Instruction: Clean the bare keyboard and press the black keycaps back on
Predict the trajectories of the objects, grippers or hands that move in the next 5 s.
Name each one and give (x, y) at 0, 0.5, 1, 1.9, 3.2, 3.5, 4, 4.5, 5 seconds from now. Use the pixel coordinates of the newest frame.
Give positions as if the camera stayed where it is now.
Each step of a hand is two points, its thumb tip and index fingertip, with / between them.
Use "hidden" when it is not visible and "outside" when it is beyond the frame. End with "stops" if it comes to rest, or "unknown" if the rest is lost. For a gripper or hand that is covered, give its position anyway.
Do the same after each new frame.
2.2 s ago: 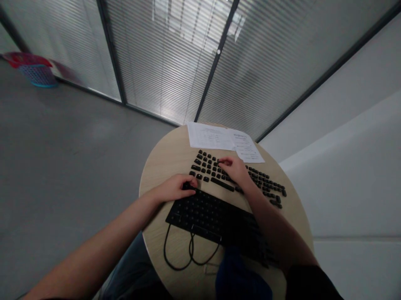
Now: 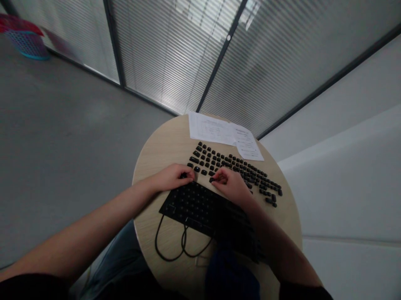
black keycap: (212, 179) (208, 189) (207, 190) hidden hidden hidden hidden hidden hidden
black keycap: (231, 156) (231, 156) (231, 156) (229, 155) (217, 192) hidden hidden hidden hidden
black keycap: hidden hidden hidden hidden (238, 156) (238, 156) (233, 155) (233, 178) (215, 192)
left hand: (193, 180)/(194, 182) (193, 180)/(193, 182) (193, 180)/(193, 182) (193, 178)/(193, 181) (195, 179)/(192, 181) (204, 185)/(203, 187) (209, 193)/(213, 194) (207, 193)/(212, 191) (211, 194)/(213, 192)
right hand: (214, 181)/(215, 178) (209, 192)/(207, 190) (208, 191)/(202, 186) (231, 157)/(230, 155) (212, 196)/(209, 196) (238, 170)/(233, 167) (234, 157)/(231, 154) (230, 178)/(230, 174) (216, 196)/(216, 179)

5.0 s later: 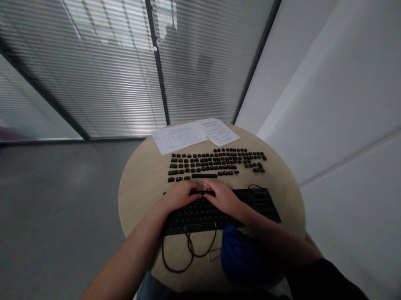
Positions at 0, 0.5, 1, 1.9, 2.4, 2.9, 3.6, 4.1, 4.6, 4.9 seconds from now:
black keycap: (215, 150) (215, 150) (215, 150) (213, 148) (211, 192) (210, 192) hidden hidden hidden hidden
black keycap: hidden hidden hidden hidden (217, 150) (217, 150) (217, 150) (218, 149) (219, 179) (214, 191)
left hand: (200, 196)/(203, 193) (200, 196)/(201, 194) (199, 195)/(200, 193) (203, 200)/(208, 195) (202, 199)/(206, 195) (204, 200)/(211, 195) (204, 201)/(211, 194) (204, 203)/(210, 195) (204, 199)/(210, 195) (204, 199)/(209, 193)
right hand: (206, 195)/(198, 181) (206, 195)/(199, 178) (206, 192)/(200, 179) (215, 150)/(213, 148) (214, 195)/(213, 193) (213, 195)/(204, 180) (218, 163)/(214, 158) (220, 151)/(218, 149) (222, 180)/(219, 177) (219, 193)/(214, 193)

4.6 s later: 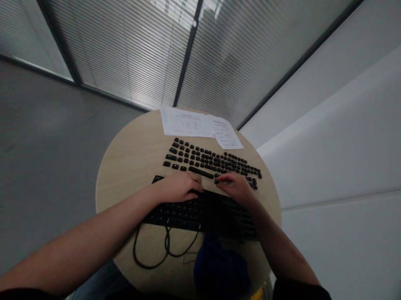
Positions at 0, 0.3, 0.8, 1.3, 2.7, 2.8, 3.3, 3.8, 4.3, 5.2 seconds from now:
black keycap: (217, 181) (208, 191) (208, 192) (207, 191) hidden hidden hidden hidden hidden hidden
black keycap: (226, 153) (226, 153) (226, 153) (226, 153) (215, 193) (215, 194) (216, 194) (217, 196) (215, 195) hidden
right hand: (219, 182)/(216, 179) (211, 195)/(206, 193) (210, 196)/(206, 193) (210, 195)/(206, 194) (218, 196)/(215, 194) (217, 198)/(213, 196) (218, 198)/(214, 196) (220, 199)/(215, 197) (218, 199)/(213, 199) (232, 154)/(229, 153)

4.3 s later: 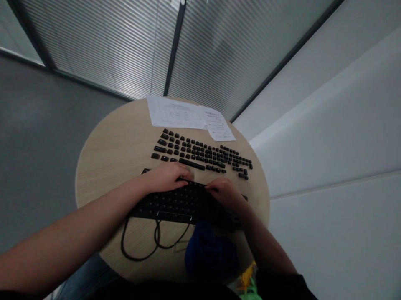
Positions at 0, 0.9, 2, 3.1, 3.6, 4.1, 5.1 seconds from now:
black keycap: (221, 147) (222, 146) (213, 187) hidden hidden hidden hidden
black keycap: hidden hidden (226, 148) (231, 143) (224, 145) (219, 187) hidden
right hand: (209, 191)/(204, 191) (224, 146)/(221, 145) (215, 192)/(213, 189) (232, 147)/(230, 144) (226, 147)/(224, 144) (221, 193)/(216, 182) (222, 176)/(217, 162)

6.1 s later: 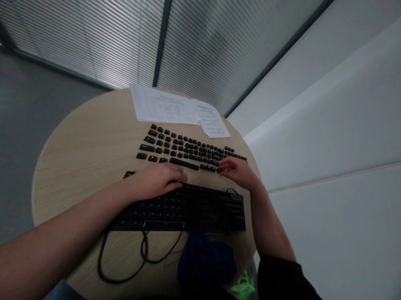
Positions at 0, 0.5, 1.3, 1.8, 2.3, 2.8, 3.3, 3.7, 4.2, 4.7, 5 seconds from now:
black keycap: (219, 169) (217, 189) hidden hidden hidden hidden hidden hidden hidden hidden hidden
black keycap: (226, 148) (226, 148) (234, 151) (225, 147) (228, 170) (223, 191) (216, 189) (222, 192) stops
left hand: (178, 184)/(182, 186) (177, 185)/(181, 189) (174, 194)/(182, 191) (174, 197)/(180, 195) (176, 197)/(179, 196) (179, 196)/(180, 196) stops
right hand: (222, 172)/(219, 165) (218, 195)/(210, 179) (236, 153)/(232, 149) (229, 149)/(227, 147) (231, 167)/(232, 164) (225, 195)/(221, 192) (225, 192)/(216, 190) (224, 196)/(224, 191) (224, 196)/(223, 188) (224, 196)/(225, 187) (225, 196)/(221, 188)

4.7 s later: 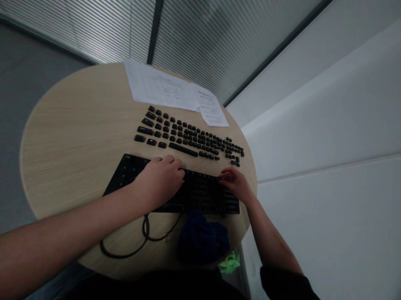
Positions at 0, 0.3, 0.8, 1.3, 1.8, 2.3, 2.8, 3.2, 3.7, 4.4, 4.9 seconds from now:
black keycap: hidden hidden hidden hidden hidden hidden hidden hidden hidden (240, 139) (225, 180)
right hand: (220, 183)/(222, 174) (221, 183)/(218, 175) (221, 183)/(215, 172) (221, 183)/(218, 170) (222, 183)/(216, 170) (222, 183)/(220, 169) (222, 183)/(215, 168) (223, 179)/(215, 164) (230, 139)/(229, 137) (240, 141)/(240, 138) (225, 185)/(226, 177)

